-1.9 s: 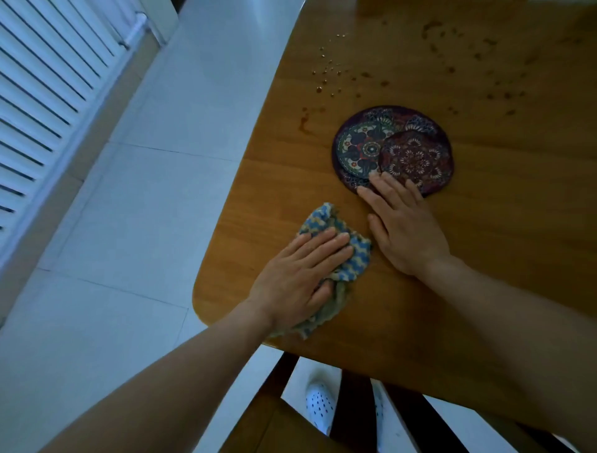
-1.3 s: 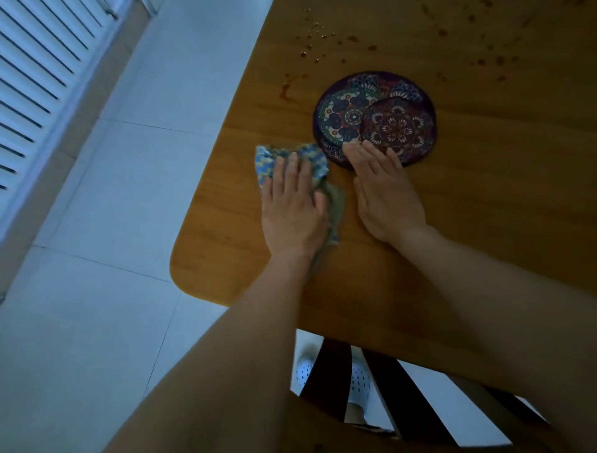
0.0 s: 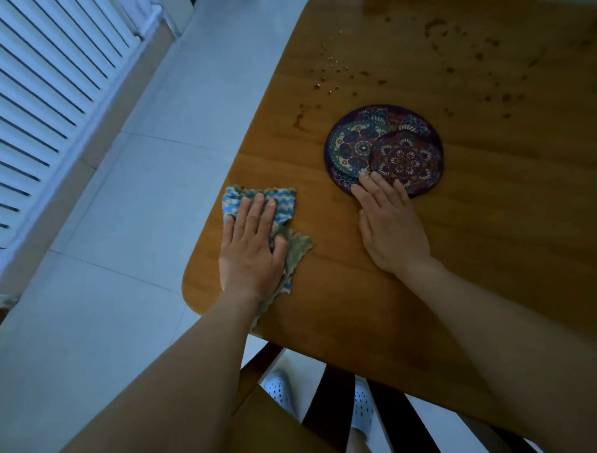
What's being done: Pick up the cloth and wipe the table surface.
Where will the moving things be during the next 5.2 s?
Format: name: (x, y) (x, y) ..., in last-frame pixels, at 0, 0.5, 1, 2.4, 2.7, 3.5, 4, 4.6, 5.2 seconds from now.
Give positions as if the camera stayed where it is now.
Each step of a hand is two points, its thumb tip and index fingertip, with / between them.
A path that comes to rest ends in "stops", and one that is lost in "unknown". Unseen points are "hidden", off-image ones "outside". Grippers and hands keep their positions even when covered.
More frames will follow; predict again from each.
blue and yellow zigzag cloth: (264, 238) (278, 182) (260, 205) (300, 126) (305, 98) (308, 73) (335, 39) (339, 87) (334, 38)
left hand: (280, 233)/(268, 198) (294, 179)/(290, 146) (274, 208)/(284, 175) (312, 129)/(331, 104) (318, 97)/(335, 74) (321, 42)/(342, 61) (336, 29)/(350, 32) (339, 10)/(349, 3) outside
right hand: (364, 210)/(357, 186) (362, 209)/(356, 186) (335, 194)/(353, 176) (351, 114)/(357, 114) (355, 126)/(366, 122) (317, 74)/(313, 91) (351, 27)/(351, 27) (334, 63)/(368, 79) (313, 36)/(345, 22)

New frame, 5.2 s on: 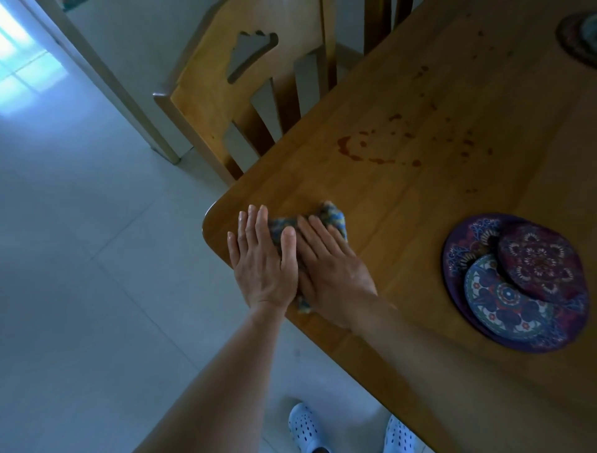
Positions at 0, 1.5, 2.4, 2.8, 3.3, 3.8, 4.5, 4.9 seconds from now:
blue and yellow zigzag cloth: (315, 250) (334, 274) (338, 227) (384, 238) (436, 203) (369, 128) (366, 180) (388, 203)
left hand: (284, 226)/(259, 205) (284, 234)/(265, 212) (284, 227)/(266, 209) (303, 195)/(292, 173) (319, 156)/(313, 138) (324, 139)/(314, 128) (306, 143)/(311, 124) (311, 154)/(317, 141)
right hand: (292, 273)/(298, 226) (311, 275)/(322, 238) (313, 225)/(325, 189) (367, 231)/(382, 203) (433, 180)/(478, 180) (346, 115)/(373, 98) (394, 172)/(385, 155) (377, 185)/(409, 181)

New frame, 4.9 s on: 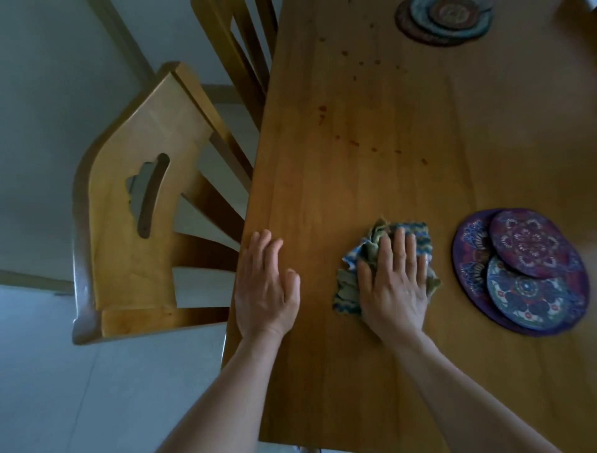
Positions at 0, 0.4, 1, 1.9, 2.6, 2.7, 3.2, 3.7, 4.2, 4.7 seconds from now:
blue and yellow zigzag cloth: (387, 268) (318, 245) (375, 261) (367, 225) (349, 134) (327, 131) (376, 180) (335, 197) (374, 197) (332, 306)
left hand: (287, 265)/(277, 239) (287, 254)/(271, 231) (290, 254)/(281, 239) (298, 224)/(288, 206) (307, 187)/(294, 166) (306, 184)/(292, 166) (299, 177)/(292, 172) (299, 173)/(292, 173) (295, 255)/(286, 234) (286, 275)/(281, 251)
right hand: (369, 259)/(387, 232) (286, 259)/(301, 219) (339, 266)/(368, 225) (338, 224)/(363, 188) (315, 134)/(352, 102) (297, 133)/(318, 100) (358, 185)/(360, 157) (311, 206)/(314, 177) (351, 200)/(362, 166) (300, 326)/(298, 282)

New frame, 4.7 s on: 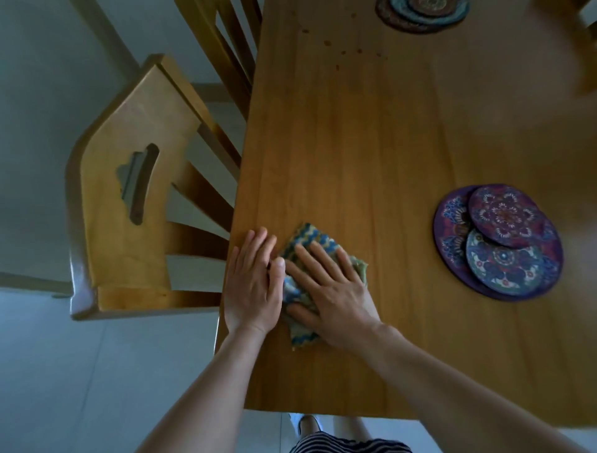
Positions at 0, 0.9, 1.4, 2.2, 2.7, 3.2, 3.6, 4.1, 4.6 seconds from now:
blue and yellow zigzag cloth: (320, 282) (323, 347) (373, 390) (279, 306) (289, 261) (300, 219) (289, 153) (292, 96) (316, 101)
left hand: (275, 254)/(270, 234) (278, 272)/(275, 242) (280, 360)/(271, 306) (261, 273)/(274, 263) (287, 250)/(298, 237) (262, 183)/(276, 186) (311, 136)/(320, 141) (306, 107)/(319, 82) (322, 108)/(352, 104)
right hand: (290, 302)/(287, 261) (291, 378)/(291, 316) (331, 399)/(356, 336) (233, 302)/(276, 253) (262, 252)/(297, 226) (282, 197)/(305, 182) (333, 154)/(342, 140) (336, 131)/(354, 122) (349, 114)/(367, 116)

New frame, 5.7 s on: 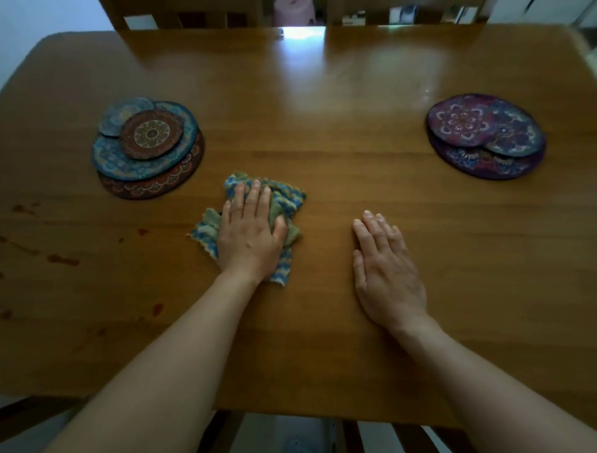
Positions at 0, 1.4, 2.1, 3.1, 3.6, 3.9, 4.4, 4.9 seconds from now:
blue and yellow zigzag cloth: (254, 226) (355, 174) (296, 234) (192, 286) (96, 280) (175, 272) (145, 260) (162, 296)
left hand: (278, 214)/(263, 186) (383, 173)/(386, 148) (326, 232)/(318, 200) (218, 277)/(206, 244) (116, 266)/(100, 240) (204, 262)/(189, 230) (171, 249)/(161, 219) (191, 301)/(194, 260)
right hand: (357, 252)/(357, 220) (385, 207)/(396, 186) (382, 209)/(391, 184) (264, 241)/(257, 213) stops

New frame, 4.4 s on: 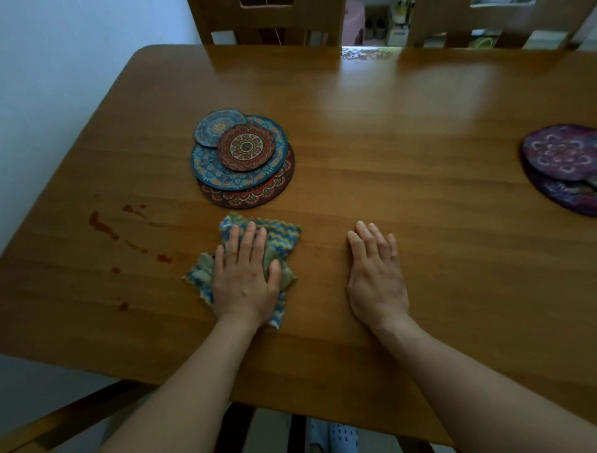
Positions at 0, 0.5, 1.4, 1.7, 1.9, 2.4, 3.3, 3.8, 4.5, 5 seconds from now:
blue and yellow zigzag cloth: (247, 267) (263, 303) (236, 271) (248, 284) (209, 280) (126, 211) (161, 274) (84, 289) (75, 271) (97, 204)
left hand: (274, 259)/(259, 229) (291, 311)/(290, 271) (150, 246)/(154, 224) (57, 277)/(41, 257) (56, 277)/(39, 257) (53, 278)/(39, 257) (39, 276)/(41, 258) (29, 277)/(42, 258) outside outside
right hand: (360, 259)/(352, 233) (359, 260)/(351, 233) (200, 265)/(231, 234) (221, 285)/(244, 265) (175, 280)/(205, 243) (88, 218)/(111, 178) (159, 256)/(174, 222) (48, 320)/(62, 288) (55, 289)/(59, 259) (80, 210)/(89, 189)

